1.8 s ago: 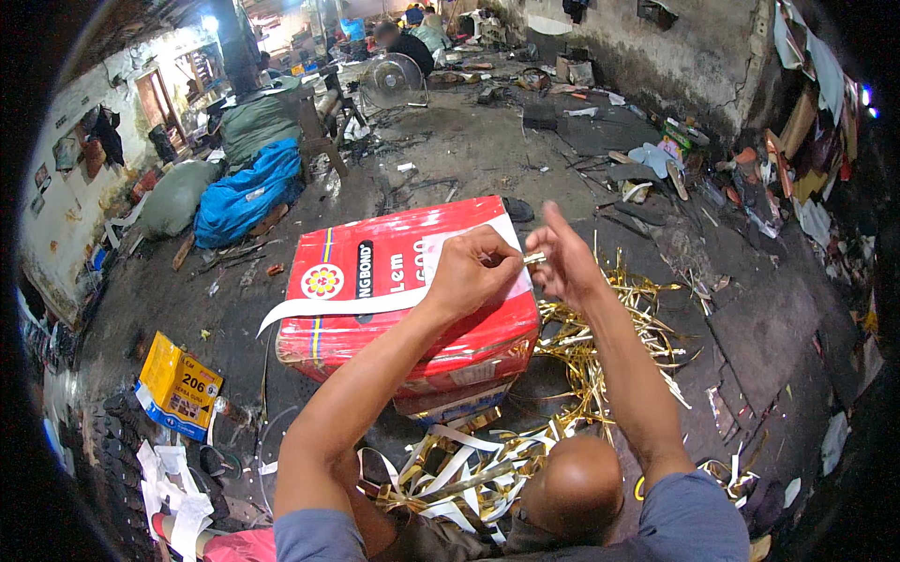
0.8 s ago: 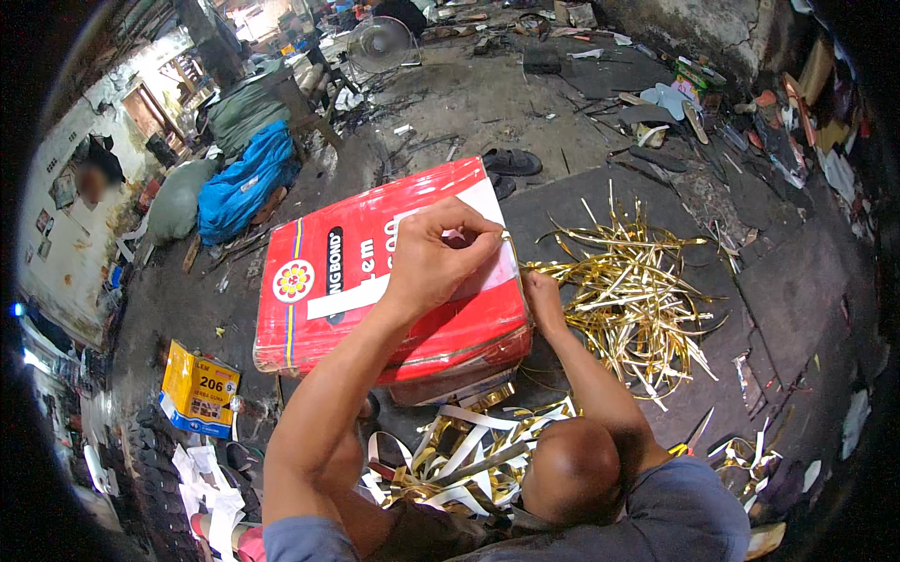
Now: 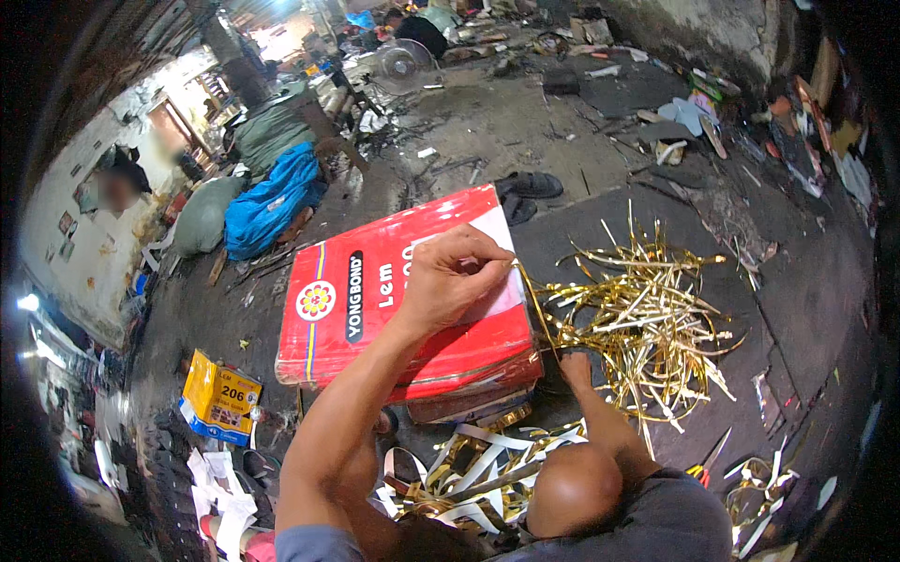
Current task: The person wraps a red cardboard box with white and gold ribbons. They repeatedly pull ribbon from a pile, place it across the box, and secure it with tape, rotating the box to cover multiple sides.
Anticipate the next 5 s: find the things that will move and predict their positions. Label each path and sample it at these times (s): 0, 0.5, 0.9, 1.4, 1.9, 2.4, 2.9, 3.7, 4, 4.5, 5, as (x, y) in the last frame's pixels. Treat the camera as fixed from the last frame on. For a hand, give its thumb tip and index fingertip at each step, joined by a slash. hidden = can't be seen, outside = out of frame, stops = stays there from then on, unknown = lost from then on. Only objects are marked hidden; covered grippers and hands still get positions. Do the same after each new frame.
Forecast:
gold and white ribbon strip: (536, 306) (545, 303) (555, 312) hidden hidden hidden hidden hidden hidden hidden hidden
gold and white ribbon strip: hidden hidden hidden hidden (508, 450) (403, 466) (554, 319) (353, 328) (375, 314) (367, 315) (366, 311)
left hand: (507, 263)/(511, 258) (498, 278)/(511, 262) (511, 310)/(518, 255) (526, 463)/(515, 443) (503, 467)/(501, 474) (403, 463)/(407, 453) (477, 506)/(478, 485) (300, 304)/(288, 285) (497, 269)/(485, 252) (490, 281)/(486, 274) (489, 269)/(483, 263)
right hand: (564, 356)/(568, 363) (577, 358)/(581, 362) (582, 356)/(583, 364) (718, 304)/(709, 307) (526, 488)/(490, 442) (450, 490)/(414, 460) (679, 3)/(669, 20) (493, 264)/(498, 251) (496, 260)/(505, 248) (505, 281)/(508, 266) (508, 262)/(515, 253)

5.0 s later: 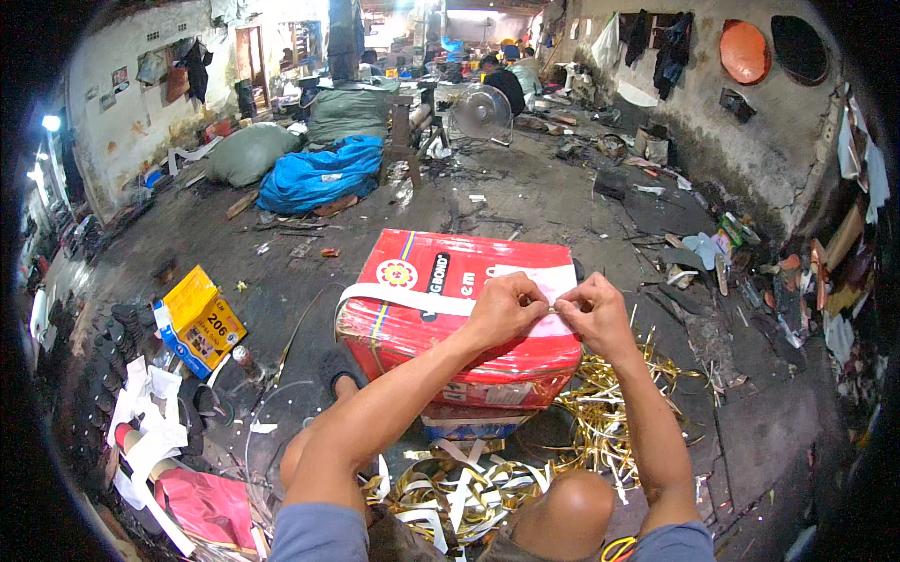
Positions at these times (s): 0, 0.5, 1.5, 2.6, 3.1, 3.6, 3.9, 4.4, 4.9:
gold and white ribbon strip: (429, 302) (428, 304) (446, 315) (548, 353) (537, 358) (575, 377) hidden hidden hidden
left hand: (546, 307)/(540, 301) (555, 302)/(552, 301) (568, 304)/(564, 302) (560, 304)/(561, 305) (552, 304)/(562, 301) (577, 319)/(581, 302) (518, 449)/(526, 433) (508, 461)/(510, 463) (456, 427)/(463, 397)
right hand: (561, 307)/(565, 303) (572, 295)/(581, 309) (575, 273)/(575, 288) (536, 405)/(533, 408) (537, 421)/(536, 424) (558, 426)/(563, 424) (610, 410)/(605, 417) (606, 437)/(609, 420) (565, 388)/(557, 377)

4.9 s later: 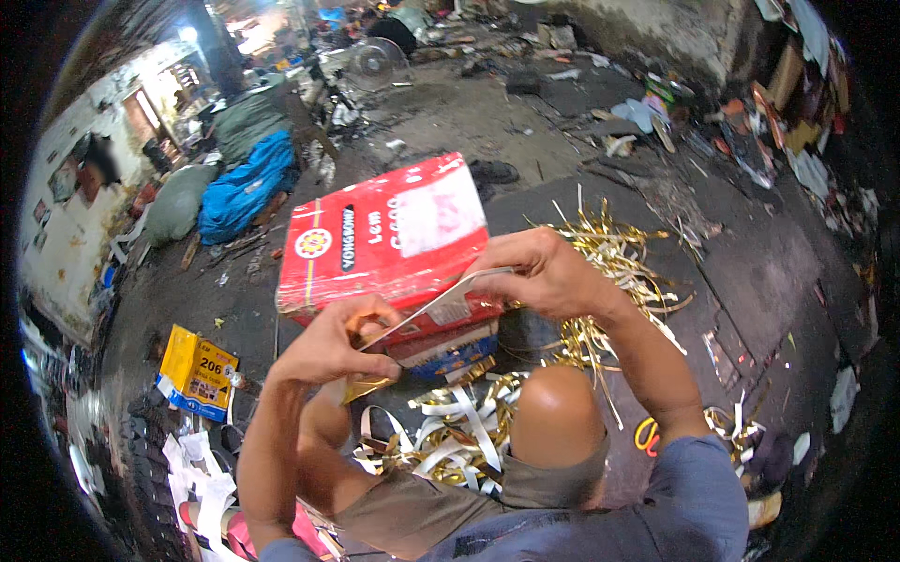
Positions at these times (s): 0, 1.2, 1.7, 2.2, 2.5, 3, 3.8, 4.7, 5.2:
gold and white ribbon strip: (394, 329) (350, 247) (350, 248) (354, 250) (357, 253) (360, 253) (370, 254) (483, 223) (493, 264)
left hand: (395, 357)/(394, 328) (456, 227)/(451, 225) (457, 224)/(456, 221) (459, 218)/(457, 215) (460, 218)/(461, 218) (468, 215)/(468, 217) (474, 212)/(473, 210) (467, 208)/(467, 211) (466, 213)/(467, 211)
right hand: (480, 285)/(470, 277) (471, 223)/(472, 213) (473, 222)/(475, 211) (472, 215)/(478, 198) (484, 187)/(488, 204) (486, 200)/(493, 216) (478, 176)/(492, 190) (502, 284)/(504, 288) (515, 306)/(517, 314)

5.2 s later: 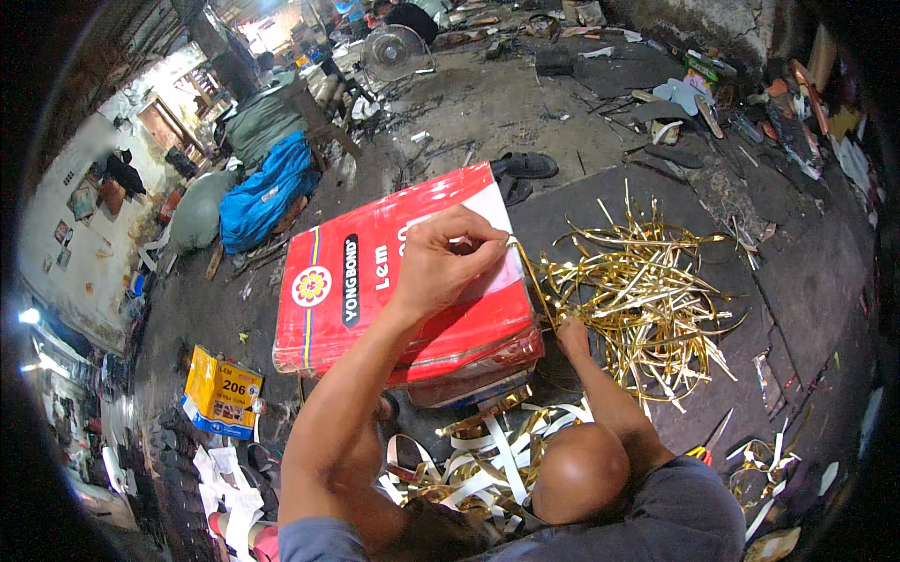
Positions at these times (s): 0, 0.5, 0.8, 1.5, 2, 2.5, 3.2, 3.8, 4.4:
gold and white ribbon strip: (534, 284) (535, 289) (560, 287) hidden hidden hidden hidden hidden hidden
gold and white ribbon strip: hidden hidden hidden hidden hidden (523, 380) (358, 285) stops
left hand: (497, 244)/(499, 241) (500, 248)/(507, 237) (499, 249)/(508, 238) (560, 398)/(549, 389) (541, 418)/(527, 405) (522, 391)/(513, 388) (282, 284)/(278, 251) (492, 259)/(486, 250) (486, 253)/(481, 247)
right hand: (558, 320)/(560, 328) (565, 337)/(566, 341) (580, 333)/(582, 337) (608, 332)/(609, 328) (700, 379)/(698, 377) (522, 410)/(524, 367) (480, 256)/(480, 232) (502, 256)/(507, 241) (505, 254)/(508, 236)

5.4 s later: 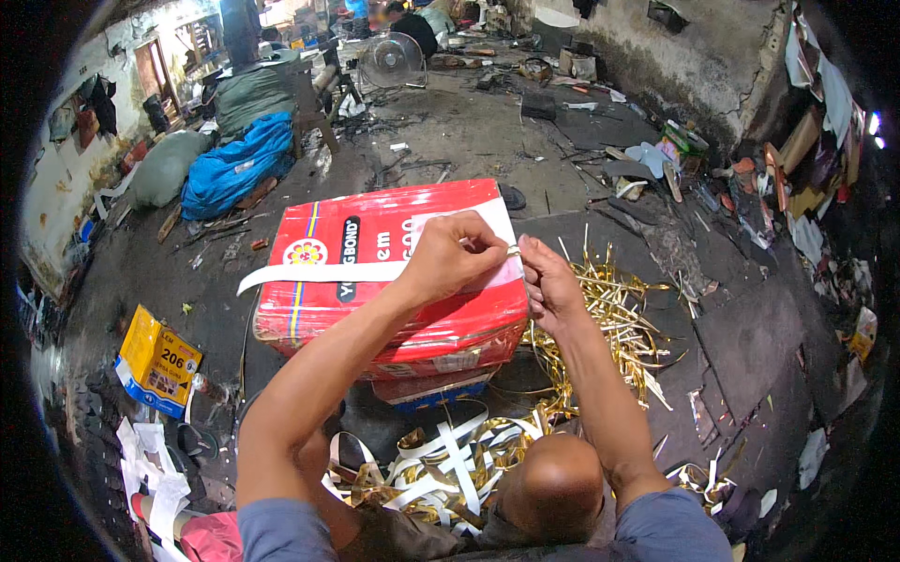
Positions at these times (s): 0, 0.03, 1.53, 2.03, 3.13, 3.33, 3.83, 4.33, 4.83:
gold and white ribbon strip: (368, 271) (369, 276) (493, 253) (499, 277) (628, 335) (590, 329) (548, 339) (554, 284) (542, 298)
left hand: (497, 255)/(491, 258) (501, 253)/(495, 255) (496, 247)/(495, 247) (491, 248)/(491, 247) (597, 354)/(596, 366) (480, 384)/(481, 401) (428, 393)/(426, 407) (495, 229)/(495, 230) (489, 263)/(495, 251)
right hand: (519, 239)/(527, 260) (523, 239)/(528, 260) (502, 298)/(499, 301) (497, 320)/(493, 332) (676, 249)/(668, 249) (705, 222)/(696, 227) (676, 237)/(675, 240) (521, 235)/(535, 259) (517, 239)/(523, 259)

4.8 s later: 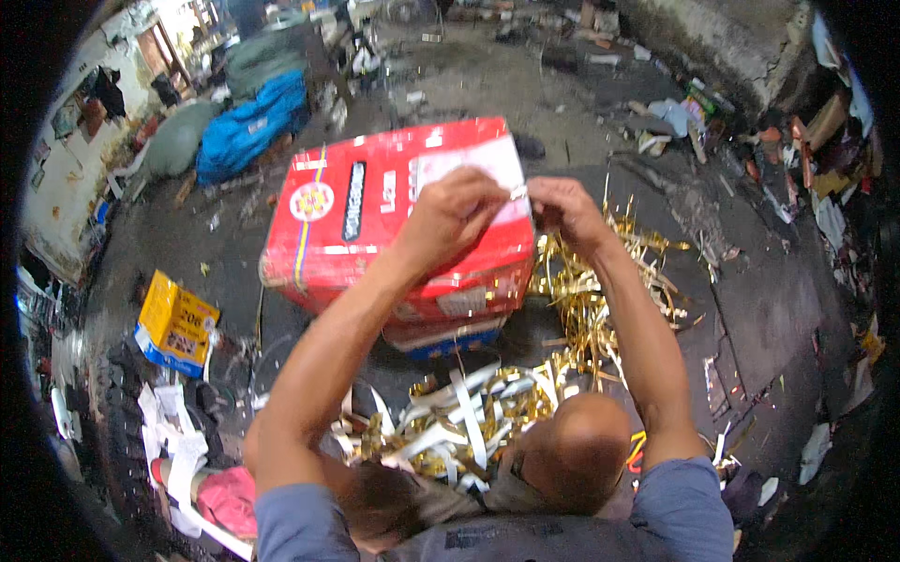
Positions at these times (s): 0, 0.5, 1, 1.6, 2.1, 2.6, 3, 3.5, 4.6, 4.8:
gold and white ribbon strip: (551, 246) (578, 254) (612, 279) hidden hidden hidden hidden hidden hidden hidden
gold and white ribbon strip: hidden hidden hidden (474, 357) (415, 333) (359, 218) (360, 216) (356, 216) (355, 214) (369, 215)
left hand: (495, 207)/(502, 196) (535, 216)/(523, 160) (492, 432)/(463, 422) (486, 369)/(474, 353) (354, 364)/(356, 367) (386, 190)/(382, 147) (494, 201)/(485, 190) (493, 205)/(490, 195) (490, 194)/(489, 192) (486, 191)/(486, 189)
right hand: (526, 184)/(532, 205) (569, 186)/(575, 190) (669, 275)/(667, 273) (487, 380)/(491, 355) (578, 253)/(573, 250) (483, 196)/(485, 183) (505, 200)/(508, 187) (510, 203)/(509, 189) (515, 192)/(522, 173) (512, 189)/(518, 170)

